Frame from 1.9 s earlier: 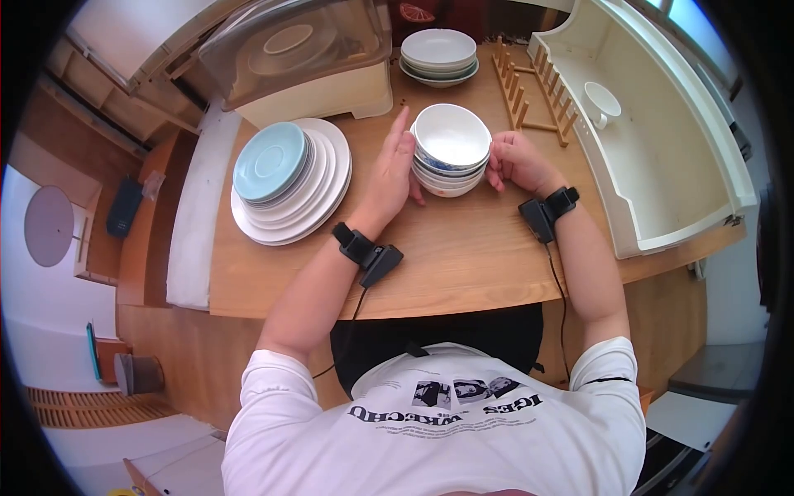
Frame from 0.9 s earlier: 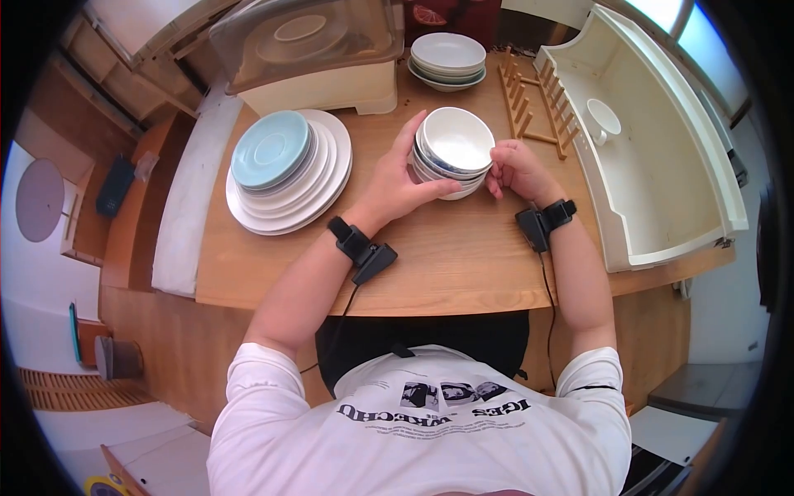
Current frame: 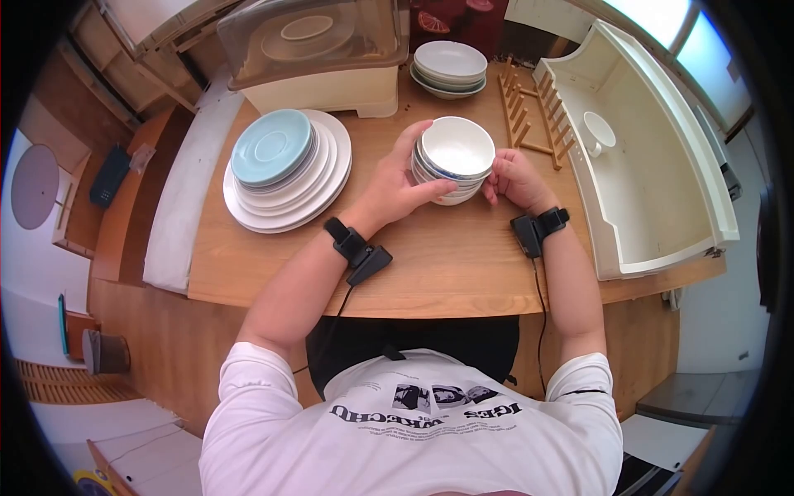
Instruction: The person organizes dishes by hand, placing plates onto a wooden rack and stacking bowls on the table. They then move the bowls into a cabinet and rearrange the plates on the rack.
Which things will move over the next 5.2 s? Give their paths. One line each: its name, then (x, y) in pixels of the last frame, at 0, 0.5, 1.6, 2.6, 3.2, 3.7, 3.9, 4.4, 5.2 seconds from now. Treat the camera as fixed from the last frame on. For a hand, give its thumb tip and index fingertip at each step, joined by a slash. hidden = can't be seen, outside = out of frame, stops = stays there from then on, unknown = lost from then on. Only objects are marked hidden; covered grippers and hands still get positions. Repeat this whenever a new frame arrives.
white bowl with blue pattern: (457, 149) (456, 148) (456, 146) (453, 147) (452, 148) (452, 147) (453, 147) (446, 134) (445, 130)
white ceramic bowl: (459, 182) (460, 181) (461, 180) (456, 184) (453, 184) (450, 186) (450, 185) (444, 168) (445, 159)
pale grey-white bowl: (460, 188) (462, 188) (464, 186) (461, 189) (460, 189) (451, 192) (453, 191) (444, 174) (448, 166)
white patterned bowl: (459, 195) (460, 194) (461, 193) (461, 194) (460, 194) (459, 197) (457, 196) (446, 181) (449, 173)
white bowl with red pattern: (454, 201) (455, 200) (457, 199) (456, 200) (457, 201) (452, 195) (450, 192) (446, 187) (447, 183)
left hand: (450, 187)/(431, 121) (448, 187)/(426, 122) (446, 187)/(425, 122) (448, 191)/(428, 128) (451, 196)/(429, 128) (451, 202)/(434, 128) (450, 200)/(436, 128) (437, 183)/(424, 122) (440, 171)/(423, 119)
right hand: (489, 158)/(491, 174) (493, 147)/(490, 173) (492, 151)/(492, 175) (490, 151)/(493, 175) (493, 141)/(493, 173) (492, 141)/(490, 169) (493, 153)/(480, 144) (475, 167)/(473, 134) (474, 157)/(468, 135)

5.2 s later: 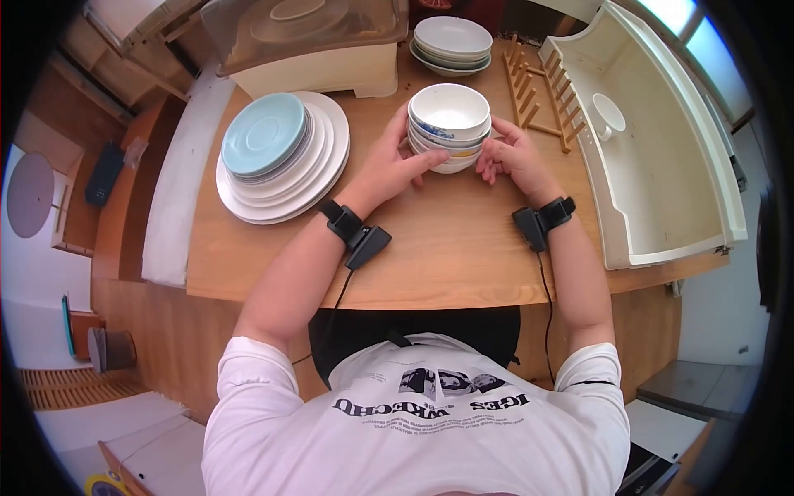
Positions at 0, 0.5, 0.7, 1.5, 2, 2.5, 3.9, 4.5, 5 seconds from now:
white bowl with blue pattern: (449, 112) (450, 114) (450, 113) (451, 113) (445, 114) (443, 114) (418, 109) (394, 112) (461, 93)
white ceramic bowl: (449, 143) (451, 146) (443, 146) (437, 148) (435, 157) (433, 153) (288, 186) stops
pale grey-white bowl: (453, 150) (453, 153) (450, 153) (447, 154) (443, 160) (446, 157) hidden hidden (317, 172)
left hand: (444, 156)/(425, 99) (443, 156)/(421, 99) (444, 156)/(421, 102) (444, 154)/(422, 99) (440, 152)/(417, 93) (444, 156)/(415, 99) (428, 151)/(388, 92) stops
right hand: (481, 140)/(473, 116) (482, 146)/(474, 117) (481, 143)/(476, 115) (482, 144)/(475, 116) (474, 149)/(468, 117) (472, 149)/(466, 117) (448, 123)/(460, 71) (409, 129)/(411, 59) (470, 100)/(489, 76)

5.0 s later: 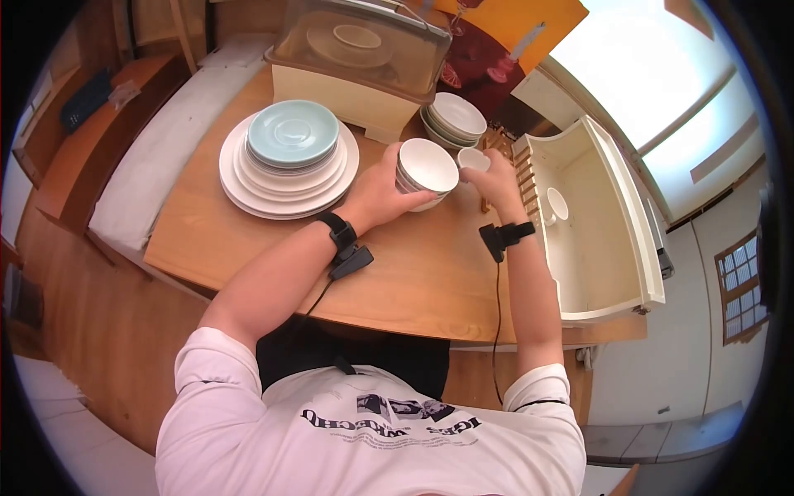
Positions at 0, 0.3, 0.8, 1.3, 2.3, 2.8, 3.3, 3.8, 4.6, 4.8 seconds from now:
white bowl with blue pattern: (473, 164) (462, 169) (459, 185) stops
white ceramic bowl: (428, 165) (428, 165) (419, 158) (475, 134) (463, 177) stops
pale grey-white bowl: (421, 187) (421, 187) (421, 187) (421, 187) (416, 169) (455, 142) (467, 158) (466, 158) (466, 169) (466, 171)
white patterned bowl: hidden hidden hidden hidden hidden (422, 177) (422, 177) (422, 177) (462, 135) (484, 142)
left hand: (431, 196)/(406, 145) (431, 194)/(405, 142) (430, 200)/(405, 140) (427, 200)/(397, 143) (428, 211)/(411, 157) (428, 214)/(411, 162) (427, 207)/(406, 157) (427, 207)/(406, 158) (421, 215)/(396, 155) (421, 213)/(401, 161)
right hand: (463, 170)/(481, 156) (451, 175)/(469, 159) (403, 181)/(429, 126) (459, 140)/(489, 119) (406, 201)/(424, 132) (444, 157)/(475, 117) (456, 160)/(481, 144) (454, 165)/(475, 139) (451, 149)/(482, 112) (470, 150)/(504, 125)

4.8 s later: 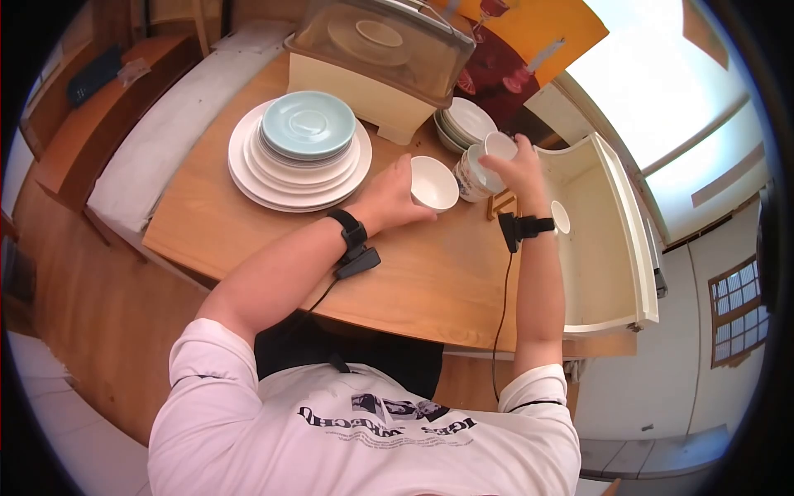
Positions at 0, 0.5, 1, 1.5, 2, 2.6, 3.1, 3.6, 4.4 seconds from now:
white patterned bowl: (498, 151) (484, 160) (488, 172) stops
white bowl with red pattern: (432, 184) (432, 184) (432, 203) (462, 186) (493, 156) stops
left hand: (431, 217)/(414, 162) (431, 215)/(414, 168) (418, 227)/(421, 180) (408, 214)/(419, 190) (408, 210)/(418, 189) (409, 209)/(416, 188) (422, 197)/(417, 197) (426, 204)/(412, 211) (428, 206)/(410, 214)
right hand: (484, 158)/(518, 137) (472, 166)/(495, 150) (430, 231)/(432, 168) (456, 209)/(476, 150) (482, 161)/(511, 137) (497, 172)/(504, 170) (463, 201)/(467, 215) (460, 206)/(462, 219) (462, 208)/(461, 219)

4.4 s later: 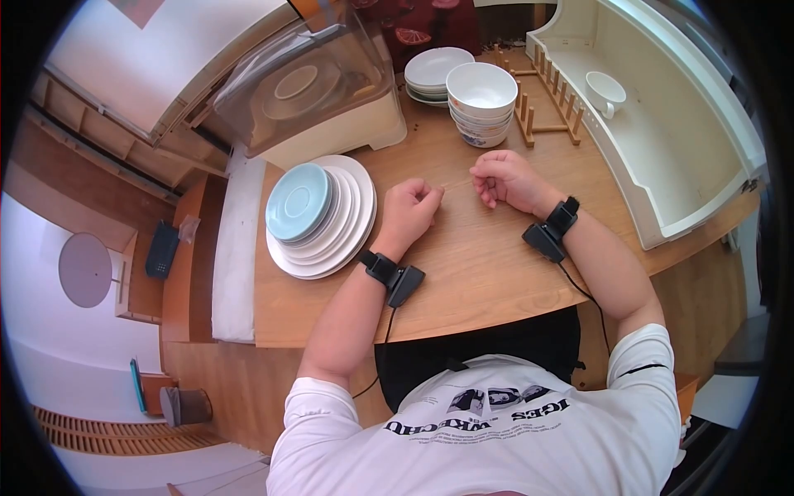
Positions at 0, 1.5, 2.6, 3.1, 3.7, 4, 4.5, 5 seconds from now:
pale grey-white bowl: (481, 126) (481, 126) (481, 126) (481, 126) (481, 126) (481, 126) (481, 126) (460, 110)
white patterned bowl: (481, 119) (481, 119) (481, 119) (460, 105) (441, 101) (404, 204) (393, 217) (379, 258)
white bowl with red pattern: (481, 91) (481, 91) (415, 206) (403, 252) stops
left hand: (442, 189)/(434, 206) (442, 189)/(433, 204) (389, 165)/(405, 161) (409, 176)/(423, 167) (396, 165)/(424, 172) (388, 163)/(423, 173) (413, 176)/(427, 170) (414, 177)/(426, 168)
right hand: (473, 168)/(480, 179) (478, 146)/(479, 138) (434, 234)/(421, 159) (451, 122)/(471, 64) (449, 127)/(462, 58) (434, 221)/(423, 145) (435, 217)/(428, 149) (460, 126)/(471, 78)

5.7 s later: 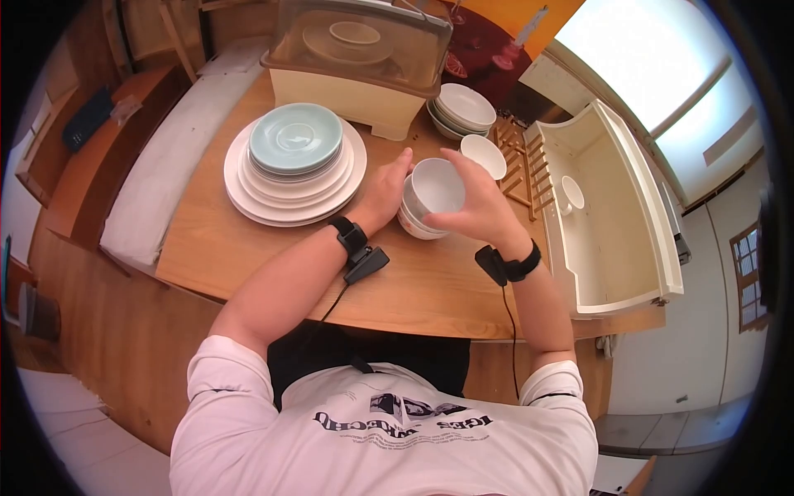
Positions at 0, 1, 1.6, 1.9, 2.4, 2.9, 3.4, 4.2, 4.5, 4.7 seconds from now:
white bowl with blue pattern: (474, 172) (474, 172) (474, 172) (474, 172) (472, 161) (460, 165) (439, 188) stops
white ceramic bowl: (484, 157) (477, 153) (437, 187) (436, 190) (426, 218) stops
pale grey-white bowl: (434, 190) (425, 222) stops
left hand: (405, 152)/(419, 178) (415, 164)/(419, 177) (410, 153)/(424, 176) (414, 156)/(422, 180) (415, 158)/(421, 180) (411, 153)/(425, 177) (409, 151)/(424, 181) (418, 159)/(431, 169) (450, 204)/(431, 146) (454, 224)/(434, 146)
right hand: (432, 218)/(446, 150) (464, 157)/(494, 130) (427, 218)/(447, 148) (426, 221)/(442, 153) (459, 171)/(488, 145) (457, 187)/(470, 131) (435, 216)/(450, 150) (488, 171)/(467, 177) (485, 173)/(467, 178) (490, 173)/(466, 167)

